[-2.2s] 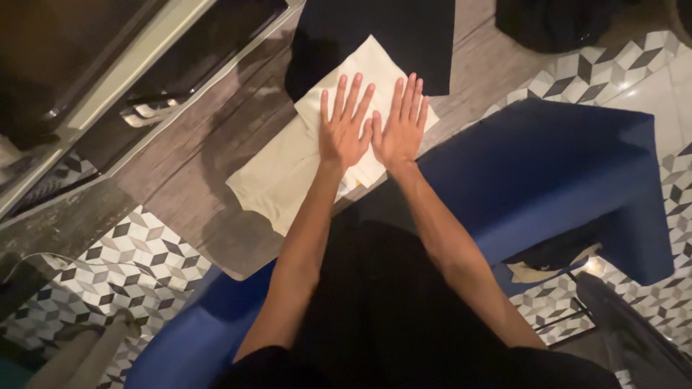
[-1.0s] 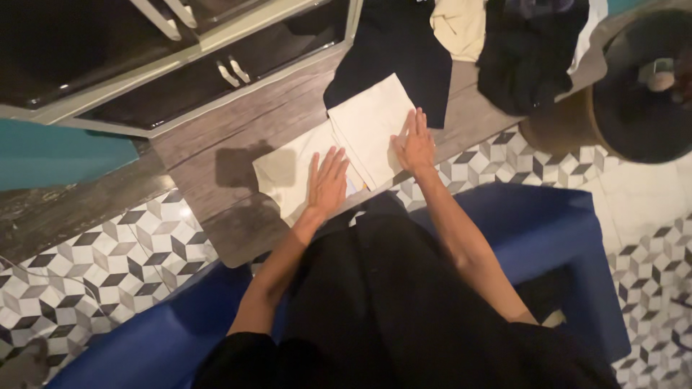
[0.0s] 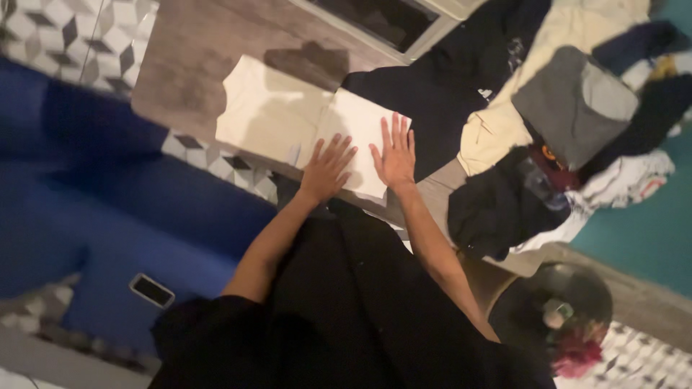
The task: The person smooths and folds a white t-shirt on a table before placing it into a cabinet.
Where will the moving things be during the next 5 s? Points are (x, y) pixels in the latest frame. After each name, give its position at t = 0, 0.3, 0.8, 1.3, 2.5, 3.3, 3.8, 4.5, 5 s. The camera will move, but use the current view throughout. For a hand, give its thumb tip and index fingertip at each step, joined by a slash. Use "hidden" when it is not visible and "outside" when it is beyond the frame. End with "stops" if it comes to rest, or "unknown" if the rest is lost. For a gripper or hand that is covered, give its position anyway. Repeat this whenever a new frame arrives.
white t-shirt: (316, 128) (316, 128) (316, 128) (309, 122) (322, 141) (329, 143) (333, 145) (369, 159) (369, 167)
left hand: (348, 173)/(355, 146) (323, 185)/(322, 159) (254, 166)/(231, 152) (246, 126)/(238, 130) (257, 159)/(244, 159) (344, 198)/(334, 186) (338, 166)/(330, 137) (340, 140)/(338, 106) (333, 149)/(321, 128)
right hand: (371, 146)/(385, 118) (371, 151)/(382, 125) (338, 113)/(337, 87) (289, 70)/(283, 53) (301, 87)/(296, 75) (391, 135)/(374, 124) (340, 141)/(342, 112) (368, 167)/(399, 148) (374, 191)/(412, 188)

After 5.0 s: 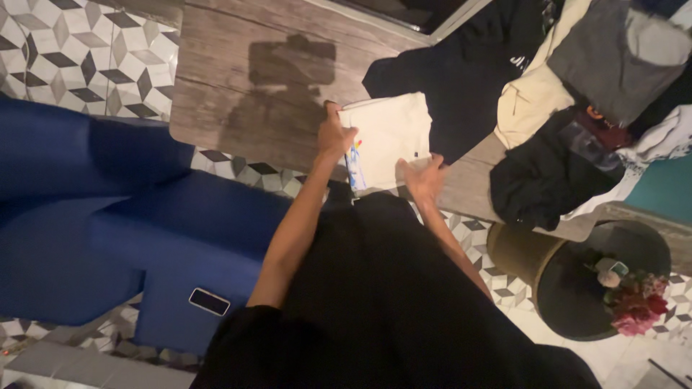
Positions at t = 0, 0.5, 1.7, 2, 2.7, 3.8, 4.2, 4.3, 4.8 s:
white t-shirt: (385, 143) (358, 158) (302, 32) (295, 13) stops
left hand: (353, 128)/(338, 110) (321, 152)/(311, 145) (296, 67)/(291, 35) (312, 62)/(316, 27) (307, 58)/(314, 27) (297, 49)/(288, 8) (292, 62)/(284, 27) (290, 69)/(286, 35) (295, 76)/(290, 42)
right hand: (399, 163)/(434, 156) (385, 169)/(396, 158) (324, 65)/(346, 38) (313, 64)/(339, 40) (315, 63)/(338, 39) (306, 52)/(342, 32) (301, 66)/(330, 47) (302, 74)/(327, 53) (312, 88)/(334, 68)

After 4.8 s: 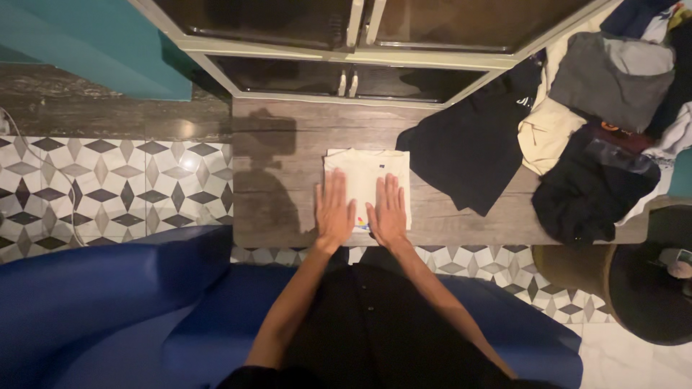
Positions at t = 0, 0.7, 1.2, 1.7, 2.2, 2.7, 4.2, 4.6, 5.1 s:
white t-shirt: (367, 190) (367, 190) (367, 190) (367, 190) (367, 190) (367, 190) (374, 169) (373, 179) (382, 182)
tinted translucent cabinet door: (265, 21) (265, 21) (265, 21) outside outside (191, 41) (159, 69) stops
tinted translucent cabinet door: (463, 23) (463, 23) (463, 23) outside outside (568, 53) (589, 55) stops
left hand: (352, 200)/(339, 173) (322, 201)/(309, 174) (356, 43)/(338, 14) outside (363, 90)/(322, 56) (235, 132)/(197, 127) (356, 187)/(321, 173) (356, 185)/(335, 178) (361, 186)/(352, 170)
right hand: (370, 203)/(384, 179) (409, 194)/(416, 170) (405, 42)/(412, 6) (400, 2)/outside (415, 84)/(423, 48) (515, 149)/(562, 142) (395, 182)/(419, 170) (393, 186)/(399, 184) (407, 193)/(410, 174)

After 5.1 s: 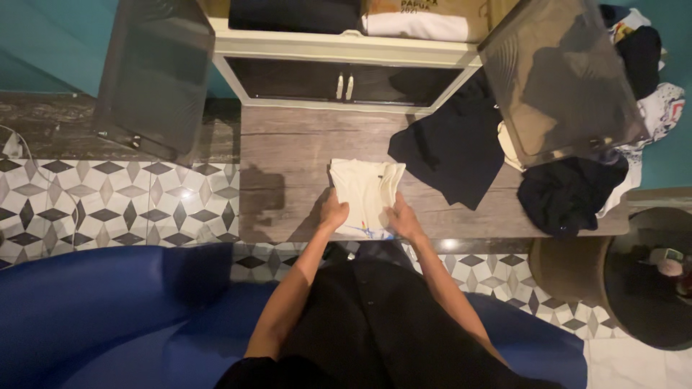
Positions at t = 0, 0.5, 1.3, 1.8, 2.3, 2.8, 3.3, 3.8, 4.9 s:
white t-shirt: (365, 199) (369, 195) (356, 145) (355, 125) (368, 66) outside outside outside outside
tinted translucent cabinet door: (157, 73) (157, 73) (157, 73) (157, 73) (157, 73) (157, 73) (157, 73) (157, 73) outside
tinted translucent cabinet door: (560, 84) (560, 84) (560, 84) (560, 84) (560, 84) (560, 84) (560, 84) (560, 84) (484, 35)
left hand: (345, 202)/(337, 188) (345, 204)/(333, 189) (326, 157)/(320, 145) (326, 130)/(323, 118) (332, 67)/(335, 54) outside outside outside outside
right hand: (387, 208)/(391, 191) (395, 208)/(399, 185) (381, 168)/(391, 145) (377, 143)/(384, 126) (395, 96)/(407, 81) outside outside outside (480, 48)/outside

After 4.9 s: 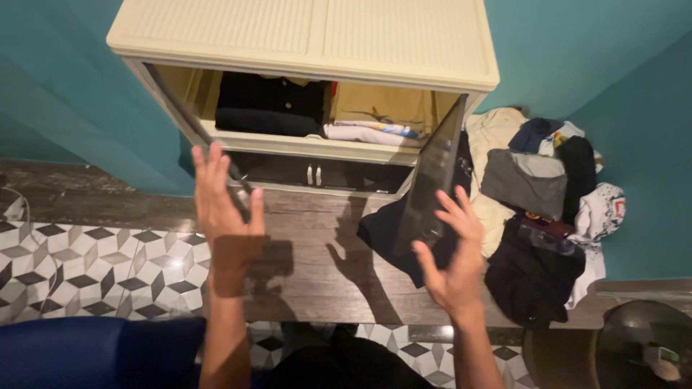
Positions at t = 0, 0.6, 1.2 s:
tinted translucent cabinet door: (197, 135) (244, 141) (248, 142)
tinted translucent cabinet door: (435, 184) (404, 150) (396, 153)
left hand: (257, 187)/(225, 156) (297, 169)/(272, 141) (294, 149)/(274, 117)
right hand: (418, 237)/(445, 212) (313, 174)/(331, 150) (296, 145)/(314, 117)

